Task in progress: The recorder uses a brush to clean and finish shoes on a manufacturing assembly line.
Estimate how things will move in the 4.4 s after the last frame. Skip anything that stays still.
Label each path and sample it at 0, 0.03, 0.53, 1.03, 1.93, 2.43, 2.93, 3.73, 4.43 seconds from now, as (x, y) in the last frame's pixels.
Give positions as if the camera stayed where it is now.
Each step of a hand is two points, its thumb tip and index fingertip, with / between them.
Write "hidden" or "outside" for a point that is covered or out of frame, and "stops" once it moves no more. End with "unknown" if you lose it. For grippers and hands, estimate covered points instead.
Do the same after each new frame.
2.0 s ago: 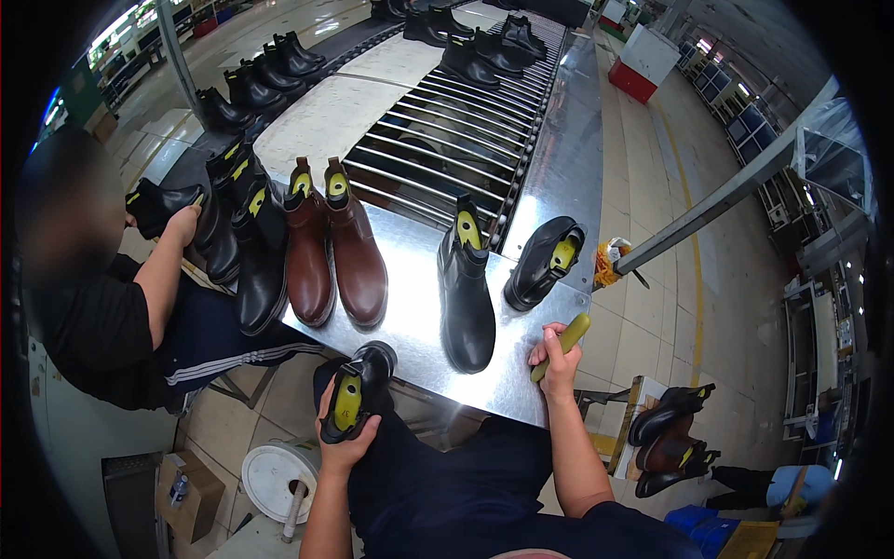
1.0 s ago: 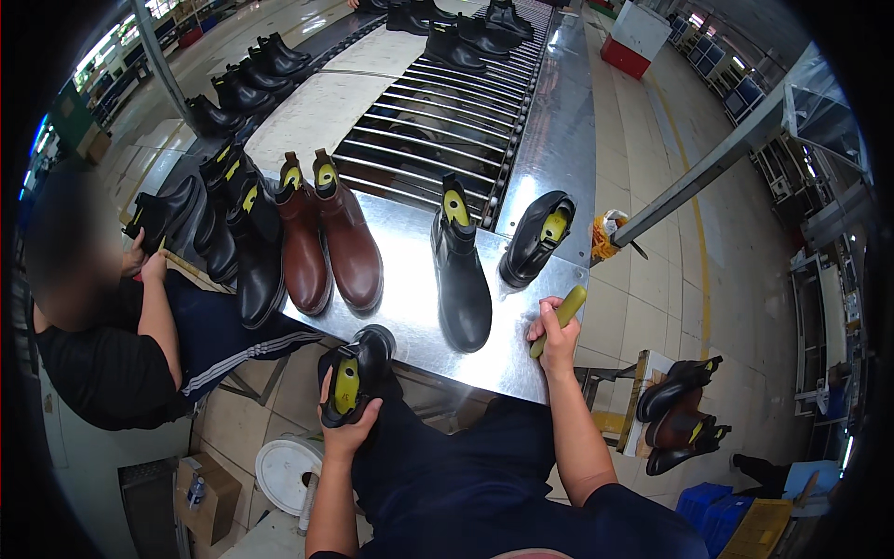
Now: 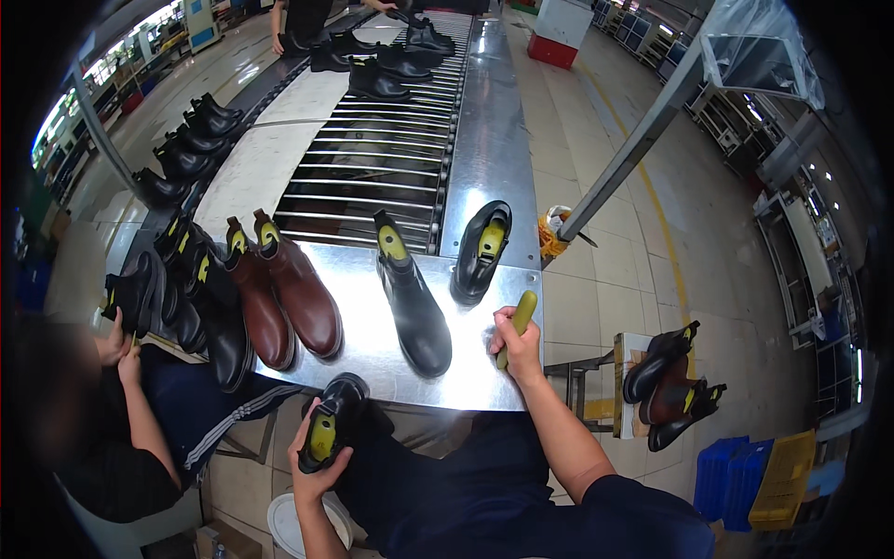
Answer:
olive-green stick tool: (517, 330) (516, 331) (517, 331) (510, 325) (414, 346) (395, 332) (380, 341) (372, 379) (360, 399)
black ankle boot: (335, 421) (336, 423) (339, 426) (364, 437) (380, 441) (354, 437) (358, 433) (339, 428) (334, 429)
left hand: (350, 454)/(320, 409) (352, 457)/(321, 410) (356, 457)/(324, 413) (376, 460)/(350, 424) (389, 454)/(359, 425) (351, 453)/(332, 428) (356, 453)/(335, 427) (340, 424)/(335, 418) (324, 421)/(325, 416)
right hand: (500, 319)/(497, 318) (499, 321)/(496, 320) (499, 320)/(497, 318) (491, 314)/(493, 308) (399, 331)/(390, 340) (381, 309)/(373, 323) (365, 324)/(358, 340) (355, 368)/(356, 373) (359, 390)/(358, 397)

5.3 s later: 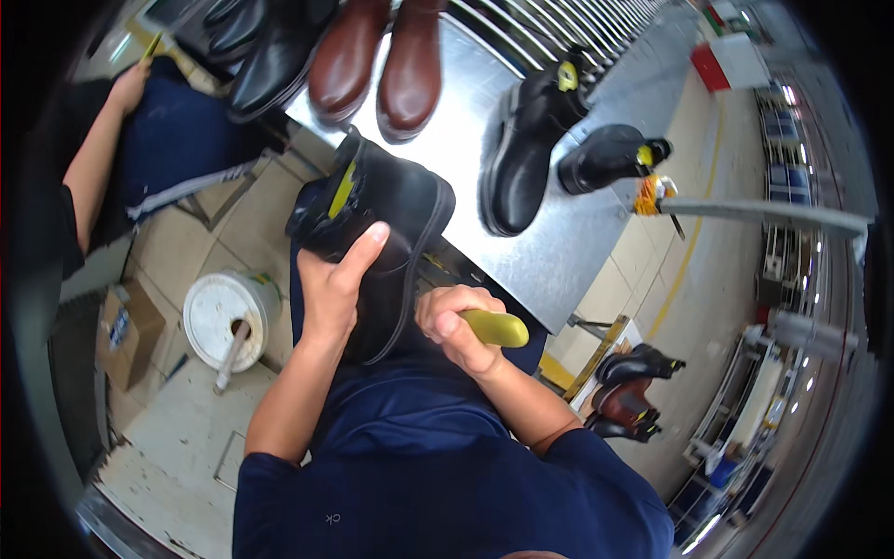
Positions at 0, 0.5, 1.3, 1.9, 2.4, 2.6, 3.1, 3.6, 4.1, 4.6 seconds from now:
olive-green stick tool: (475, 323) (576, 289) (500, 184) (564, 286) (579, 286) (589, 243) (572, 239) (437, 313) (446, 293) (501, 176)
black ankle boot: (380, 238) (415, 263) (408, 261) (453, 278) (467, 272) (467, 267) (466, 267) (398, 269) stops
left hand: (384, 230)/(371, 202) (397, 286)/(413, 249) (394, 280)/(407, 228) (428, 304)/(459, 292) (443, 303)/(476, 297) (451, 304)/(476, 294) (448, 300)/(479, 294) (367, 307)/(401, 312) (383, 243)/(383, 218) (412, 235)/(399, 214)
right hand: (449, 318)/(439, 320) (571, 260)/(560, 253) (460, 167)/(460, 178) (562, 261)/(547, 262) (586, 258)/(575, 257) (593, 217)/(583, 214) (569, 211)/(561, 209) (430, 287)/(428, 292) (422, 276)/(423, 284) (489, 143)/(480, 150)

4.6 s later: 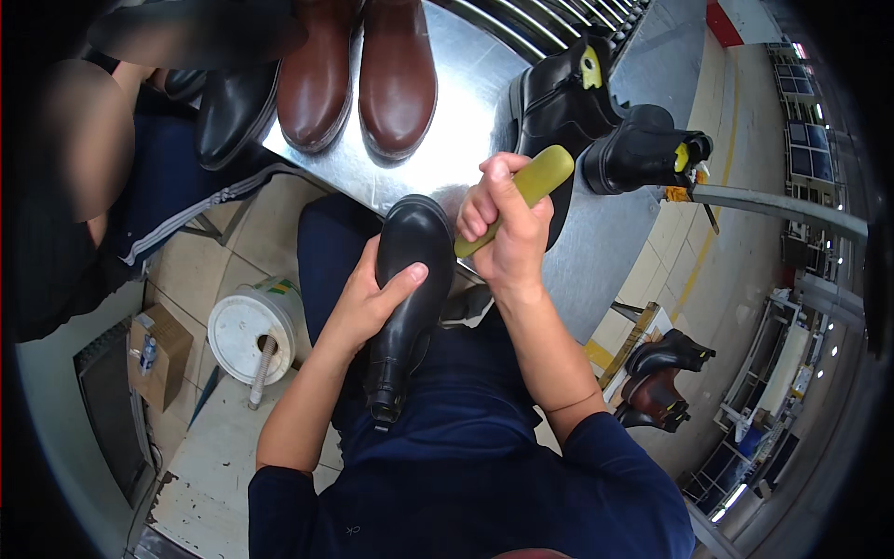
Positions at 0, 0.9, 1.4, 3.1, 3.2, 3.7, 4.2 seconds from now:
olive-green stick tool: (514, 200) (385, 142) (424, 180) (563, 183) (579, 195) (580, 244) (585, 240)
black ankle boot: (559, 112) (559, 112) (559, 112) (559, 112) (559, 112) (559, 112) (534, 178)
left hand: (421, 269)/(406, 237) (427, 261)/(411, 232) (405, 373)/(375, 321) outside (107, 503)/(107, 506) (226, 322)/(163, 302) (525, 166)/(495, 128)
right hand: (495, 162)/(487, 168) (347, 150)/(362, 146) (374, 154)/(376, 151) (583, 161)/(568, 155) (591, 165)/(574, 158) (572, 222)/(561, 209) (577, 218)/(566, 205)

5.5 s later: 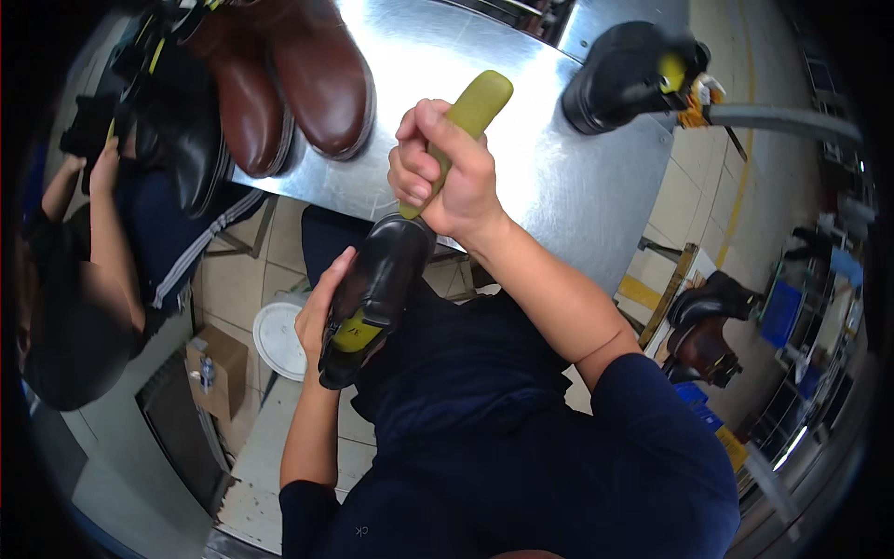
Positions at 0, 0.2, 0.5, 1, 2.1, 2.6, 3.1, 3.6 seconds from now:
olive-green stick tool: (455, 141) (496, 165) (479, 149) (458, 142) (406, 123) (420, 129) (437, 147) (440, 194)
black ankle boot: (377, 293) (373, 288) (364, 282) (355, 272) (420, 276) (417, 276) (415, 279) (386, 271)
left hand: (386, 310)/(347, 260) (390, 312)/(350, 254) (383, 309)/(349, 267) (360, 303)/(340, 270) (418, 313)/(372, 267) (420, 313)/(382, 271) (414, 312)/(391, 280) (365, 291)/(344, 268)
right hand: (437, 106)/(412, 140) (502, 110)/(463, 137) (462, 116)/(436, 141) (443, 97)/(399, 117) (361, 100)/(365, 107) (402, 106)/(378, 92) (385, 140)/(385, 159) (392, 170)/(380, 181)

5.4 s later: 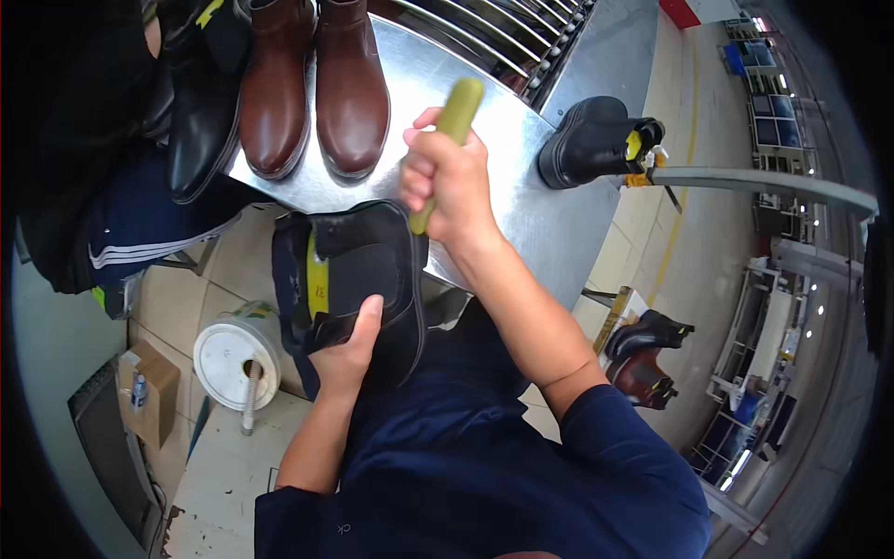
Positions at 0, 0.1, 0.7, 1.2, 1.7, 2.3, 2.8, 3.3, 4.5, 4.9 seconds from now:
olive-green stick tool: (446, 151) (479, 165) (366, 87) (480, 159) (494, 171) (449, 133) (449, 145) (534, 199) (538, 198) (542, 194)
black ankle boot: (356, 286) (371, 289) (313, 271) (346, 262) (311, 235) (301, 257) (317, 258) (387, 290) (372, 263) (364, 260)
left hand: (381, 298)/(361, 276) (382, 298)/(363, 274) (317, 267)/(295, 236) (356, 262)/(329, 216) (303, 265)/(270, 226) (295, 270)/(269, 238) (323, 284)/(289, 240) (388, 315)/(371, 270) (371, 300)/(354, 246) (362, 298)/(341, 239)
right hand: (414, 131)/(426, 119) (447, 136)/(456, 126) (367, 96)/(375, 88) (469, 162)/(470, 153) (473, 163)/(473, 156) (431, 141)/(433, 137) (434, 156)/(433, 150) (525, 188)/(508, 184) (547, 161)/(510, 159) (548, 159)/(515, 174)

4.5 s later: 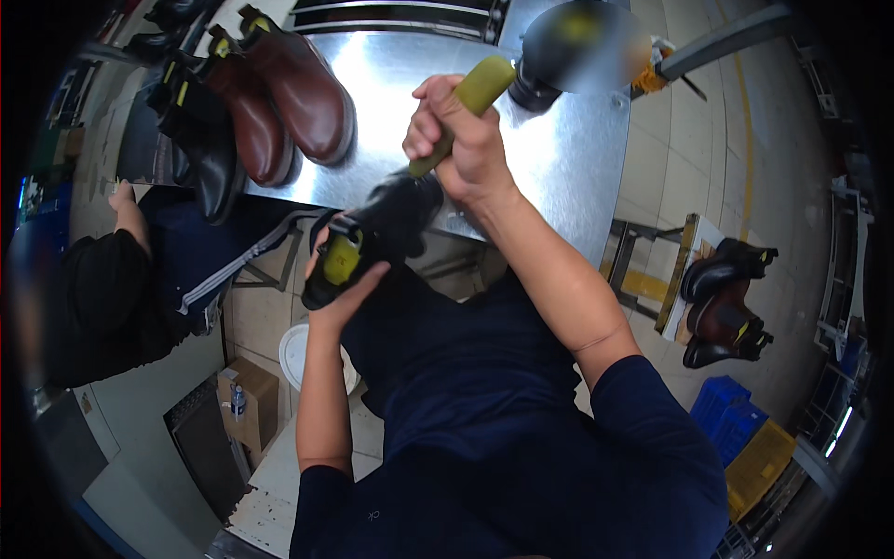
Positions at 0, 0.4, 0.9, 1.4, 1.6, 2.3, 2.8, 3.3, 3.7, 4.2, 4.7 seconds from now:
olive-green stick tool: (460, 116) (467, 111) (427, 111) (392, 216) (448, 254) (622, 216) (610, 194) (601, 168) (469, 105) (366, 75) (522, 104)
black ankle boot: (374, 235) (371, 235) (367, 223) (347, 221) (368, 213) (492, 230) (480, 240) (478, 229) (472, 226) (466, 227) (479, 204)
left hand: (382, 269)/(354, 224) (376, 269)/(345, 223) (377, 223)/(346, 200) (340, 212)/(327, 198) (373, 214)/(352, 193) (457, 252)/(494, 206) (449, 269)/(487, 224) (453, 257)/(496, 232) (467, 266)/(508, 233) (465, 264)/(503, 238) (495, 256)/(493, 185)
right hand: (437, 78)/(418, 95) (450, 77)/(430, 105) (385, 105)/(387, 118) (337, 216)/(355, 216) (407, 266)/(413, 269) (619, 184)/(604, 189) (592, 164)/(585, 174) (581, 135)/(576, 149) (432, 84)/(445, 97) (327, 58)/(343, 66) (493, 96)/(499, 102)

